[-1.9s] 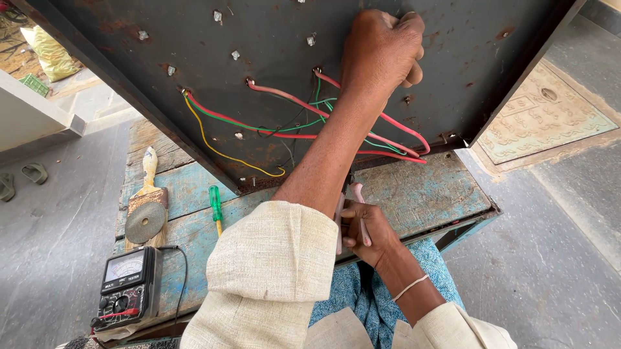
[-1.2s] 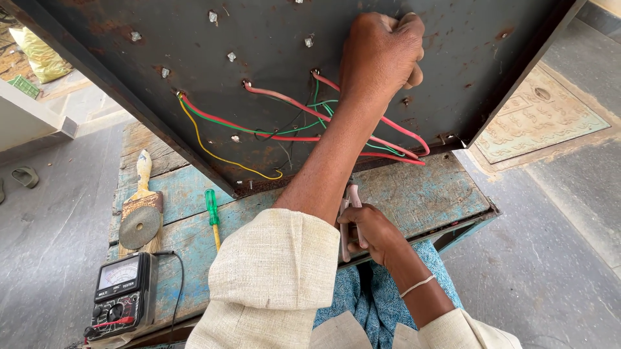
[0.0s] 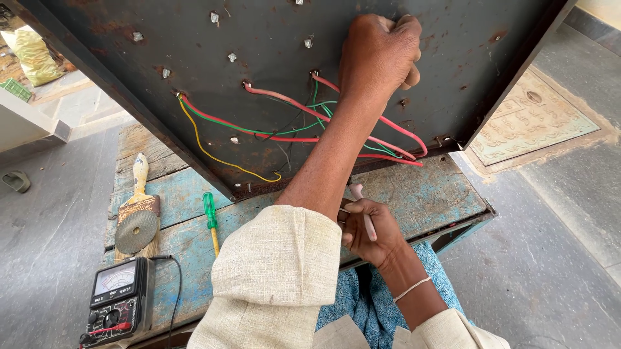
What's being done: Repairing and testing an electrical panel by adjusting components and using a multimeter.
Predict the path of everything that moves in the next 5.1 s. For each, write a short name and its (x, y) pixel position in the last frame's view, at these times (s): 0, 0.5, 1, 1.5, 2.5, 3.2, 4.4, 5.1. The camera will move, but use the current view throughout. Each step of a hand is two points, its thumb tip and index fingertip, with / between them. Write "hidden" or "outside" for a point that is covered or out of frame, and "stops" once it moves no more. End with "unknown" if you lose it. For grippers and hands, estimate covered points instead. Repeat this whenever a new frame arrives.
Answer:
pink-handled pliers: (359, 202) (346, 199) (359, 202) (360, 202) (351, 202) (356, 200) (363, 201) (362, 201)
right hand: (350, 202)/(335, 198) (336, 209)/(340, 213) (346, 207)/(334, 208) (351, 213)/(329, 202) (341, 206)/(328, 223) (346, 210)/(324, 203) (370, 200)/(347, 193) (353, 205)/(335, 202)

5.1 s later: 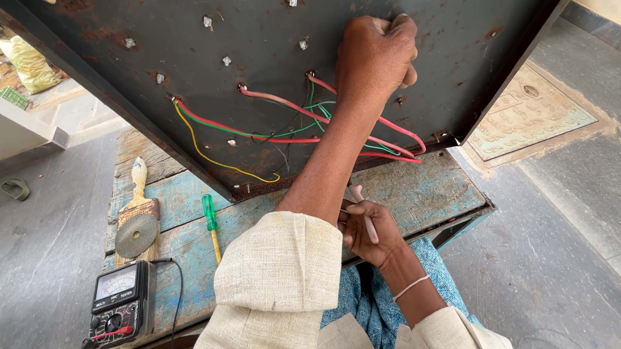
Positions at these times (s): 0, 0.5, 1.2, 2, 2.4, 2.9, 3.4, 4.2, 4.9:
pink-handled pliers: (359, 202) (347, 202) (350, 204) (353, 205) (356, 208) (361, 212) (364, 197) (423, 211) (425, 167)
rusty metal electrical panel with wires: (289, 53) (289, 56) (289, 56) (290, 57) (291, 52) (294, 55) (296, 58) (302, 58) (307, 61)
left hand: (408, 22)/(411, 60) (408, 23)/(411, 61) (409, 23)/(412, 60) (410, 26)/(412, 63) (405, 25)/(411, 63) (410, 24)/(413, 64) (412, 27)/(416, 67) (414, 30)/(417, 74) (418, 31)/(420, 74)
right hand: (350, 206)/(332, 204) (337, 209)/(327, 214) (337, 207)/(327, 230) (342, 211)/(329, 221) (328, 199)/(328, 206) (343, 203)/(326, 205) (353, 203)/(337, 211) (449, 258)/(429, 228) (432, 193)/(418, 184)

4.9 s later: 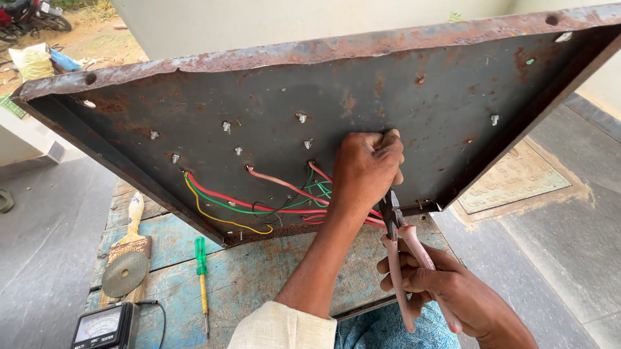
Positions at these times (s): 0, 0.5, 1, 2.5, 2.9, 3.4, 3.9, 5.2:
pink-handled pliers: (402, 242) (385, 239) (383, 237) (390, 249) (414, 249) (412, 245) (413, 236) (505, 196)
rusty metal electrical panel with wires: (299, 143) (301, 146) (300, 148) (305, 153) (303, 153) (306, 156) (307, 154) (312, 160)
left hand: (397, 131)/(398, 165) (397, 139)/(401, 166) (396, 140)/(399, 168) (406, 144)/(408, 174) (404, 143)/(407, 173) (406, 144)/(411, 174) (406, 144)/(412, 172) (412, 147)/(416, 178)
right hand: (406, 272)/(396, 255) (394, 264)/(381, 244) (396, 274)/(374, 244) (384, 280)/(383, 255) (415, 257)/(411, 256) (410, 276)/(415, 252) (403, 272)/(405, 255) (479, 236)/(497, 233)

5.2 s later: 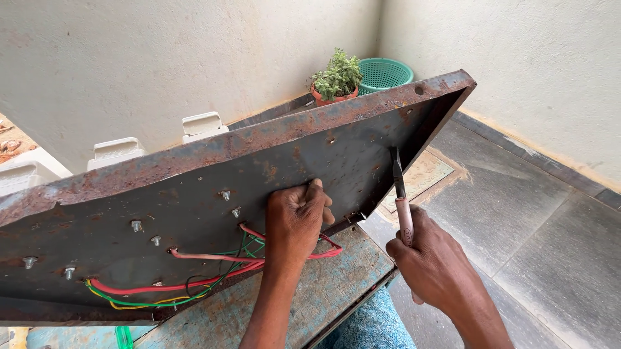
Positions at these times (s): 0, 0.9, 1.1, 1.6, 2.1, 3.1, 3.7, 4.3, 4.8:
pink-handled pliers: (403, 206) (411, 210) (413, 213) (409, 209) (418, 205) (421, 211) (409, 209) (411, 210) (414, 220)
right hand: (391, 245)/(405, 237) (409, 241)/(404, 217) (399, 243)/(405, 234) (394, 245)/(408, 238) (444, 238)/(400, 210) (454, 242)/(403, 211) (409, 249)/(400, 221) (416, 249)/(400, 220) (417, 250)/(400, 225)

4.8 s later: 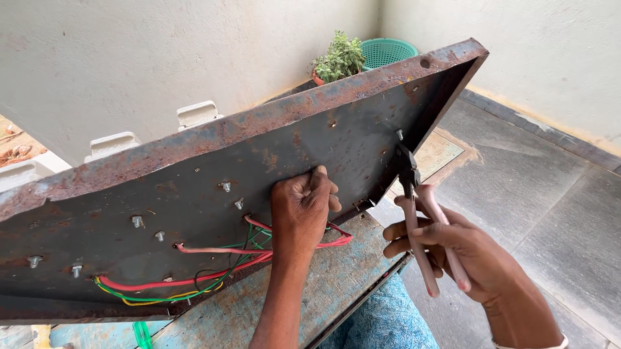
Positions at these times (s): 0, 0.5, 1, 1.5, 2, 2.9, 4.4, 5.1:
pink-handled pliers: (417, 200) (419, 197) (424, 196) (420, 188) (419, 190) (412, 191) stops
right hand: (422, 229)/(404, 206) (433, 228)/(417, 207) (417, 234)/(440, 202) (416, 229)/(432, 217) (420, 220)/(414, 208) (402, 232)/(408, 209) (395, 222)/(411, 199) (403, 221)/(414, 191)

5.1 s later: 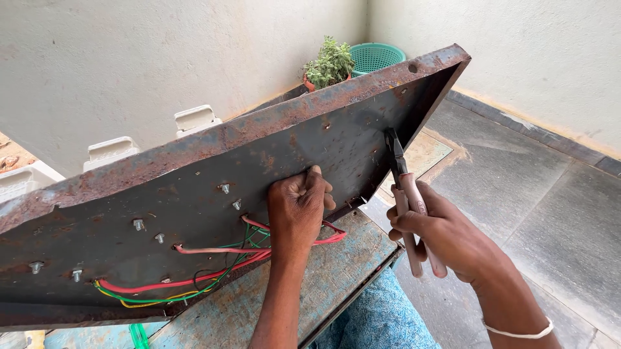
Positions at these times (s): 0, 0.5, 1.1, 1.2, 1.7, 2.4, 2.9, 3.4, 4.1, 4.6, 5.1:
pink-handled pliers: (405, 186) (426, 181) (413, 187) (411, 185) (409, 186) (414, 186) (412, 185) (410, 186) (408, 188) (411, 189) (417, 186)
right hand: (398, 218)/(407, 189) (412, 216)/(401, 192) (400, 221)/(411, 192) (396, 219)/(415, 185) (402, 225)/(421, 194) (441, 211)/(394, 184) (395, 222)/(408, 197) (396, 220)/(406, 196) (418, 217)/(397, 196) (410, 227)/(406, 198) (443, 213)/(399, 186)

